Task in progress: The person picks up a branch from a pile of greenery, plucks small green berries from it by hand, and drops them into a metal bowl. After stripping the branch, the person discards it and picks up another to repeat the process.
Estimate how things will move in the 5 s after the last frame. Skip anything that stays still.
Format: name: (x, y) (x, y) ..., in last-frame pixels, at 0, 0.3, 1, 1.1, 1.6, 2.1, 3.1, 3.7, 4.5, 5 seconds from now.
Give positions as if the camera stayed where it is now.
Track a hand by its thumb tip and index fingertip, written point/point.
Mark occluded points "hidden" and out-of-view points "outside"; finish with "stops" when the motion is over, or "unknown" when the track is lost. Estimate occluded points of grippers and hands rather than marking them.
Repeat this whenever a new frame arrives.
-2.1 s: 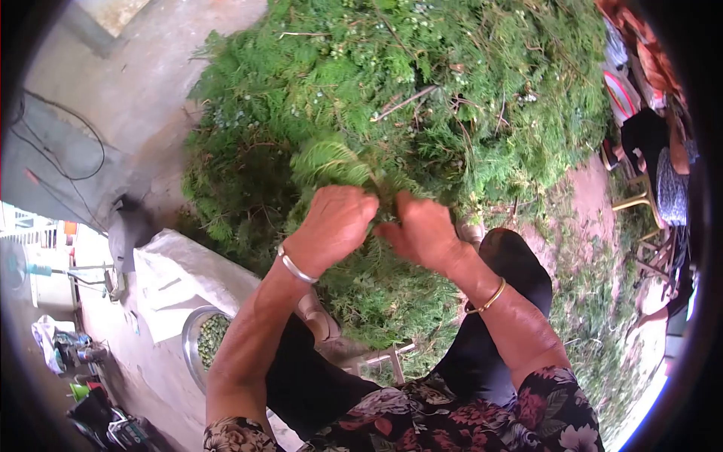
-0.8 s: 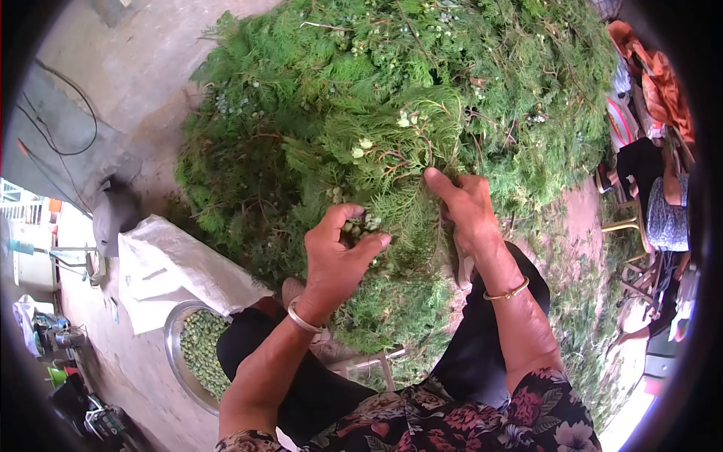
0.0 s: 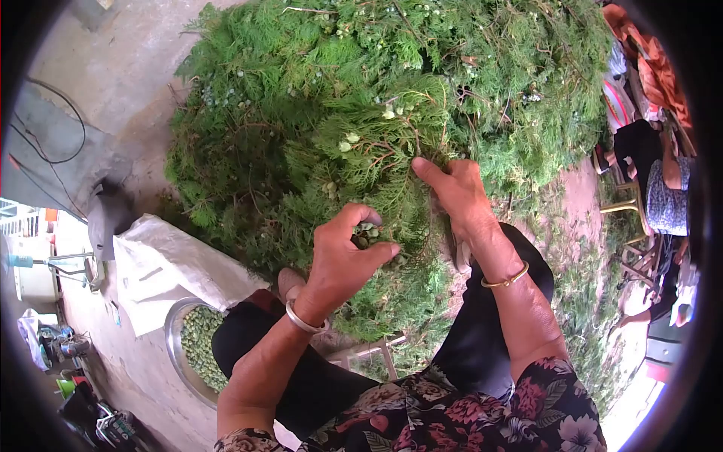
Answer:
leafy cypress branch with berries: (384, 172) (380, 177) (373, 183) (373, 181) (369, 183) (418, 148) (385, 176) (399, 168) (394, 175) (377, 164)
handful of green berries: (365, 234) (361, 237) (335, 266) (344, 259) (357, 267) (337, 251) (379, 278) (349, 269) (369, 271) (170, 325)
left hand: (393, 247)/(378, 222) (381, 245)/(370, 233) (349, 245)/(350, 239) (351, 238)/(353, 236) (370, 239)/(365, 238) (330, 225)/(350, 226) (402, 258)/(399, 258) (357, 244)/(363, 251) (380, 249)/(387, 243) (161, 309)/(162, 298)
right hand: (418, 162)/(437, 188) (411, 178)/(432, 189) (411, 180)/(425, 181) (409, 178)/(422, 178) (412, 175)/(430, 179) (455, 140)/(468, 155) (422, 158)/(441, 172) (448, 141)/(460, 162) (435, 151)/(450, 170) (454, 131)/(458, 151)

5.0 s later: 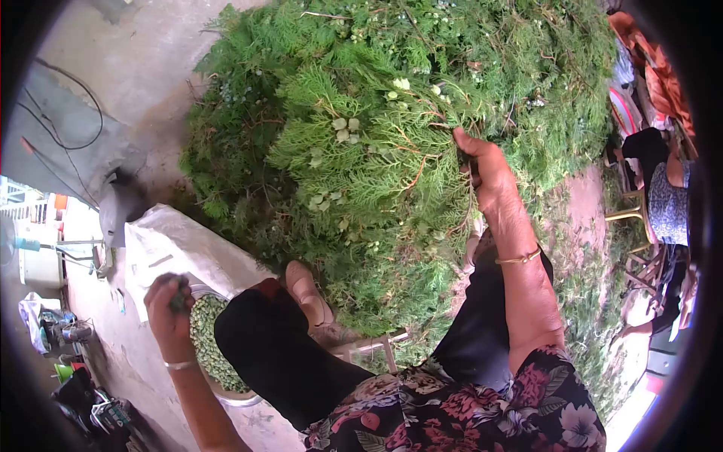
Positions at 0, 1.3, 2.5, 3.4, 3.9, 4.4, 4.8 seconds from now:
leafy cypress branch with berries: (384, 156) (391, 161) (387, 177) (394, 160) (377, 143) (342, 156) (353, 139)
handful of green berries: hidden hidden hidden (383, 255) (199, 259) hidden hidden
left hand: (173, 284)/(175, 274) (396, 227)/(394, 229) (437, 251)/(438, 240) (368, 234)/(400, 237) (201, 258)/(203, 246) (232, 279)/(212, 251) (422, 230)/(421, 204)
right hand: (454, 128)/(459, 146) (438, 136)/(451, 161) (418, 151)/(423, 169) (451, 133)/(451, 148) (445, 126)/(444, 145) (415, 148)/(422, 154) (406, 156)/(412, 158)

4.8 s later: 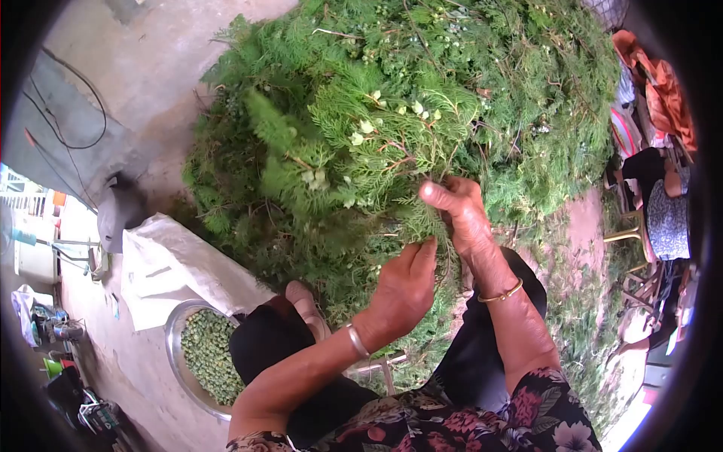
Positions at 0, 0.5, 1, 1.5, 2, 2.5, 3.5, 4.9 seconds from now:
leafy cypress branch with berries: (367, 169) (374, 162) (381, 171) (361, 193) (379, 161) (395, 161) (386, 192) (379, 196)
left hand: (432, 262)/(433, 238) (364, 212)/(352, 193) (377, 200)/(371, 178) (412, 243)/(419, 214) (373, 210)/(353, 199) (365, 213)/(358, 210) (284, 201)/(291, 207) (290, 207)/(303, 201)
right hand: (420, 190)/(424, 190) (427, 203)/(431, 194) (414, 210)/(419, 201) (409, 209)/(414, 207) (409, 211)/(429, 209) (417, 219)/(436, 212) (435, 217)/(454, 209) (433, 220)/(446, 214)

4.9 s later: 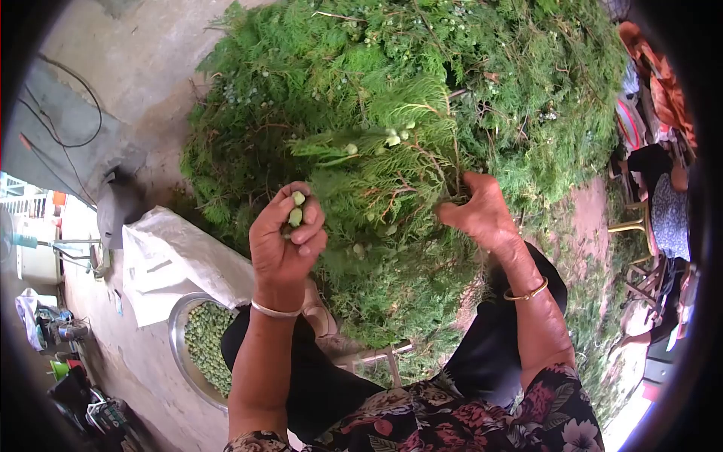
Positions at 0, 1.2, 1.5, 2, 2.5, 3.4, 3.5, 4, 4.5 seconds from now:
leafy cypress branch with berries: (386, 183) (380, 187) (381, 191) (370, 200) (386, 191) (371, 204) (370, 208) (379, 202) (371, 194)
handful of green berries: (296, 210) (334, 243) (343, 251) (323, 259) (287, 232) (348, 253) (351, 254) (310, 240) hidden
left hand: (291, 197)/(306, 190) (355, 218)/(340, 219) (359, 226)/(348, 229) (339, 235)/(328, 243) (281, 205)/(299, 212) (372, 229)/(356, 238) (370, 228)/(358, 237) (312, 206)/(312, 209) (186, 309)/(184, 303)
right hand: (443, 209)/(457, 202) (440, 213)/(456, 204) (441, 214)/(453, 205) (434, 227)/(451, 215) (447, 219)/(464, 207) (438, 232)/(455, 216) (435, 235)/(452, 219) (437, 228)/(454, 214) (440, 205)/(447, 204)

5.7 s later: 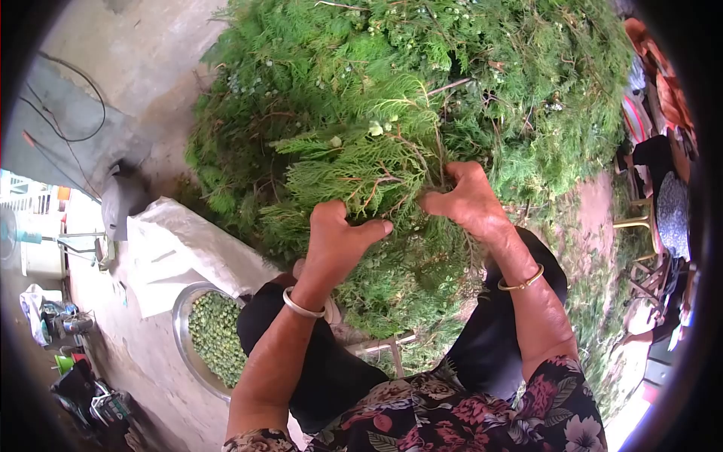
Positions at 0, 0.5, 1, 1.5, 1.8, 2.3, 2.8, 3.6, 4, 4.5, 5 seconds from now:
leafy cypress branch with berries: (367, 186) (385, 188) (384, 184) (383, 188) (391, 180) (385, 184) (381, 174) (384, 153) (396, 147) (374, 154) (381, 157)
handful of green berries: hidden hidden hidden hidden (355, 226) (350, 227) (312, 235) (260, 243) hidden hidden hidden
left hand: (386, 222)/(369, 224) (316, 208)/(318, 209) (374, 221)/(368, 214) (408, 238)/(398, 227) (375, 228)/(370, 226) (362, 228)/(357, 229) (316, 240)/(317, 222) (248, 244)/(264, 229) (196, 312)/(193, 301) (342, 208)/(313, 178) (354, 186)/(341, 151)
right hand: (428, 201)/(439, 193) (442, 200)/(455, 197) (437, 195)/(438, 190) (436, 199)/(442, 197) (448, 192)/(451, 189) (446, 193)/(453, 193) (465, 174)/(467, 181) (472, 167)/(470, 165) (474, 165)/(472, 164) (447, 171)/(445, 169) (442, 181)/(440, 180)

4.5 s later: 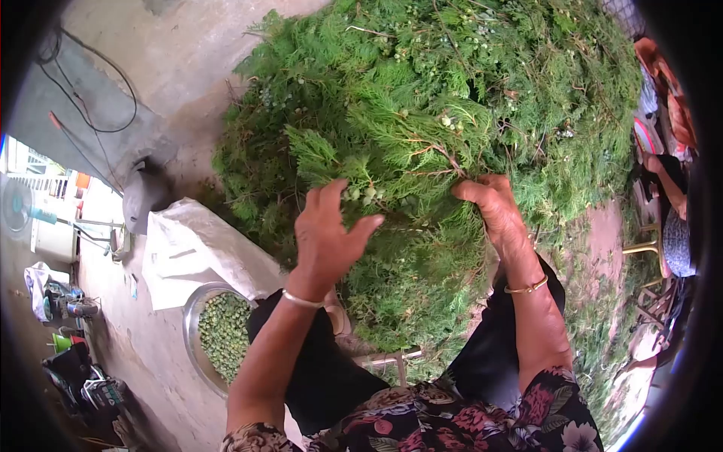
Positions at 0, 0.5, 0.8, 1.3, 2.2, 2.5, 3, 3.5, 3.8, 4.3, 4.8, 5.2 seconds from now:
handful of green berries: hidden hidden hidden (310, 190) (355, 199) (261, 208) hidden hidden hidden hidden hidden hidden
left hand: (365, 217)/(342, 189) (376, 199)/(367, 167) (375, 207)/(369, 174) (318, 188)/(321, 185) (358, 199)/(352, 193) (250, 191)/(252, 190) (215, 325)/(197, 318) (306, 237)/(308, 224) (383, 221)/(380, 213) (386, 239)/(379, 210) (316, 221)/(316, 201) (322, 218)/(320, 201)
right hand: (459, 189)/(457, 188) (454, 198)/(452, 197) (456, 198)/(453, 196) (476, 190)/(474, 191) (461, 200)/(465, 196) (477, 186)/(479, 187) (484, 171)/(472, 170) (468, 179)/(464, 181) (445, 202)/(445, 199) (453, 202)/(451, 201) (457, 193)/(459, 200) (460, 191)/(461, 194)

